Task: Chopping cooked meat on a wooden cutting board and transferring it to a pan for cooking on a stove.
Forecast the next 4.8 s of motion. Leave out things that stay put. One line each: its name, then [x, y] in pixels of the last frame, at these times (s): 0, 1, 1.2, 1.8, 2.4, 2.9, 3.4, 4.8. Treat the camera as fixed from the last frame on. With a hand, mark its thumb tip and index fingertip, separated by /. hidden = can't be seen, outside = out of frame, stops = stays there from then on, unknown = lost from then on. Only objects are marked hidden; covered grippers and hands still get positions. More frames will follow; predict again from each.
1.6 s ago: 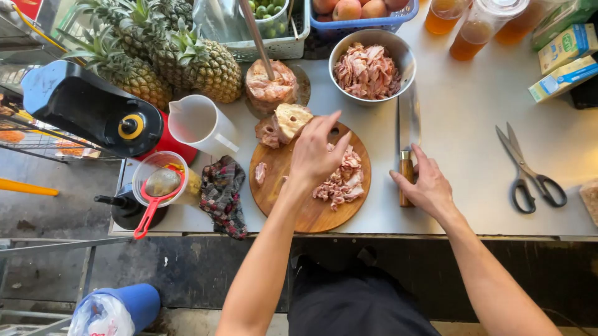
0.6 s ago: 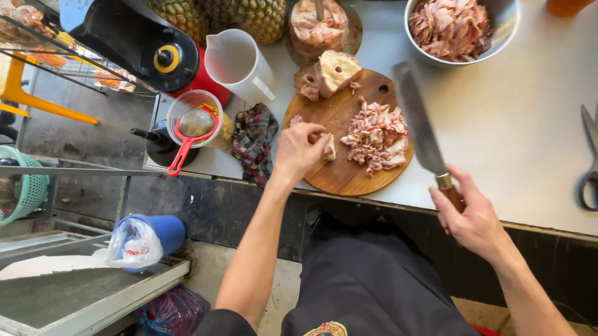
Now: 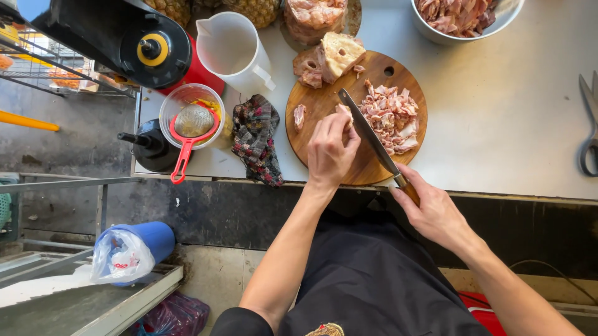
kitchen knife with wooden handle: [379, 149] [360, 139] [360, 138] [360, 132] [379, 147] [365, 142] [361, 142] [381, 149]
left hand: [349, 129]/[351, 121] [343, 144]/[345, 128] [341, 143]/[342, 119] [343, 138]/[344, 117] [343, 133]/[342, 118] [349, 139]/[345, 125] [341, 146]/[345, 126] [340, 140]/[340, 117]
right hand: [392, 192]/[392, 164] [379, 179]/[373, 163] [380, 180]/[373, 161] [377, 171]/[368, 155] [398, 187]/[390, 170] [388, 184]/[380, 163] [383, 186]/[374, 165] [401, 193]/[393, 173]

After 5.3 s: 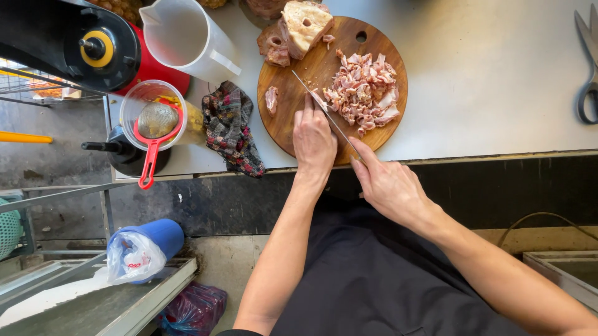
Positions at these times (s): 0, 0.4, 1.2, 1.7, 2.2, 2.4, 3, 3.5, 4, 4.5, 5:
kitchen knife with wooden handle: [334, 123] [332, 122] [360, 131] [341, 135] [338, 130] [325, 114] [344, 132] [342, 129] [347, 123] [335, 128] [344, 139]
left hand: [317, 129]/[319, 107] [319, 128]/[320, 108] [322, 122]/[317, 100] [325, 118]/[322, 105] [328, 114]/[324, 112] [324, 126]/[323, 115] [320, 125]/[322, 114] [326, 124]/[322, 110] [329, 126]/[322, 104] [318, 131]/[324, 117] [321, 132]/[324, 124]
right hand: [358, 164]/[349, 143] [357, 163]/[348, 141] [380, 170]/[373, 151] [364, 176]/[356, 153] [363, 172]/[354, 148] [350, 157]/[341, 134] [369, 176]/[360, 152] [365, 172]/[357, 150] [369, 166]/[361, 142] [361, 172]/[352, 149] [367, 182]/[357, 159]

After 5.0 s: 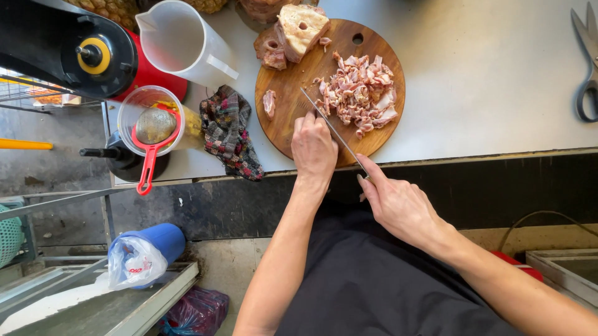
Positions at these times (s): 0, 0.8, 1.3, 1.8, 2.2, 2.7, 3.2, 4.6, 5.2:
kitchen knife with wooden handle: [342, 141] [350, 148] [335, 132] [333, 130] [333, 129] [349, 142] [337, 136] [357, 136] [329, 129]
right hand: [366, 184]/[356, 161] [379, 191]/[370, 168] [364, 178]/[353, 153] [363, 176]/[351, 152] [360, 174]/[348, 149] [378, 182]/[366, 161] [365, 180]/[355, 155] [382, 178]/[374, 158] [359, 175]/[348, 150]

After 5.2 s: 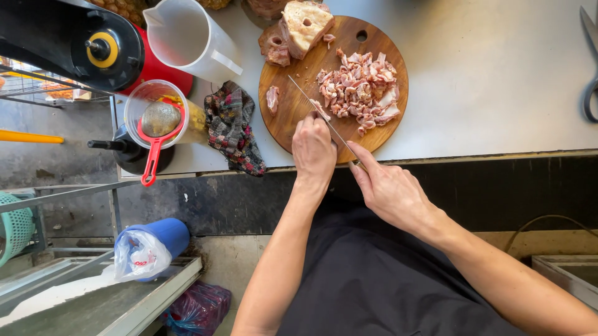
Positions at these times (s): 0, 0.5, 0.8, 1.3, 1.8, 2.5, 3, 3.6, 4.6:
kitchen knife with wooden handle: [330, 125] [323, 114] [331, 125] [327, 120] [346, 131] [340, 139] [346, 145] [342, 133] [332, 132]
right hand: [359, 171]/[349, 146] [348, 157]/[340, 138] [357, 168]/[347, 149] [353, 161]/[343, 140] [371, 173]/[363, 151] [367, 181]/[355, 158] [371, 188]/[361, 165] [367, 174]/[357, 153] [361, 174]/[350, 152]

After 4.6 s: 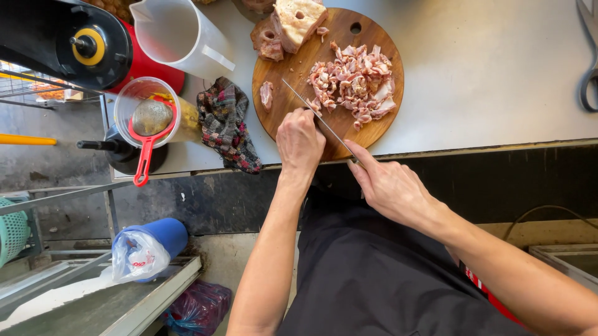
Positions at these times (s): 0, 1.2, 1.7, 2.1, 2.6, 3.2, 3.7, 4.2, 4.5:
kitchen knife with wooden handle: [327, 127] [342, 127] [330, 134] [335, 138] [325, 129] [343, 134] [345, 119] [325, 118] [317, 116]
small oblong piece of pink meat: [266, 94] [266, 94] [266, 94] [266, 94] [266, 94] [267, 90] [302, 95] [305, 103] [306, 101]
left hand: [307, 124]/[312, 124] [308, 121]/[307, 106] [305, 125]/[311, 122] [305, 124]/[312, 122] [305, 125]/[310, 119] [271, 99]/[272, 86] [312, 116]/[312, 102] [306, 111]/[307, 97] [311, 113]/[308, 98]
right hand: [357, 169]/[346, 147] [368, 167]/[362, 149] [355, 172]/[345, 150] [359, 175]/[350, 154] [355, 165]/[345, 143] [372, 170]/[360, 149] [366, 153]/[358, 134] [348, 156]/[341, 136] [342, 156]/[336, 136]

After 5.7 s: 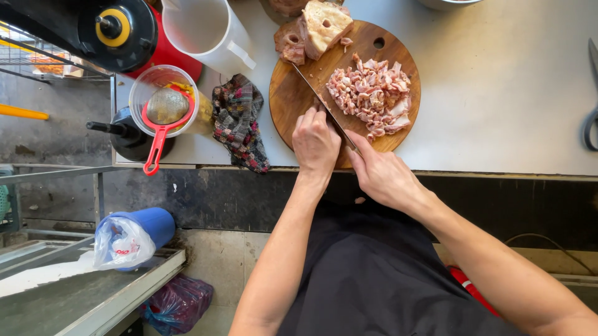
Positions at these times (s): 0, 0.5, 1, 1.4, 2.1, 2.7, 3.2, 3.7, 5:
kitchen knife with wooden handle: [332, 116] [350, 125] [344, 132] [333, 118] [331, 117] [346, 135] [338, 129] [337, 124] [356, 135]
right hand: [354, 157]/[344, 138] [373, 169]/[364, 147] [369, 174]/[360, 152] [358, 160]/[349, 140] [355, 156]/[344, 140] [371, 177]/[362, 155] [362, 167]/[352, 145] [362, 164]/[350, 143] [379, 179]/[370, 156]

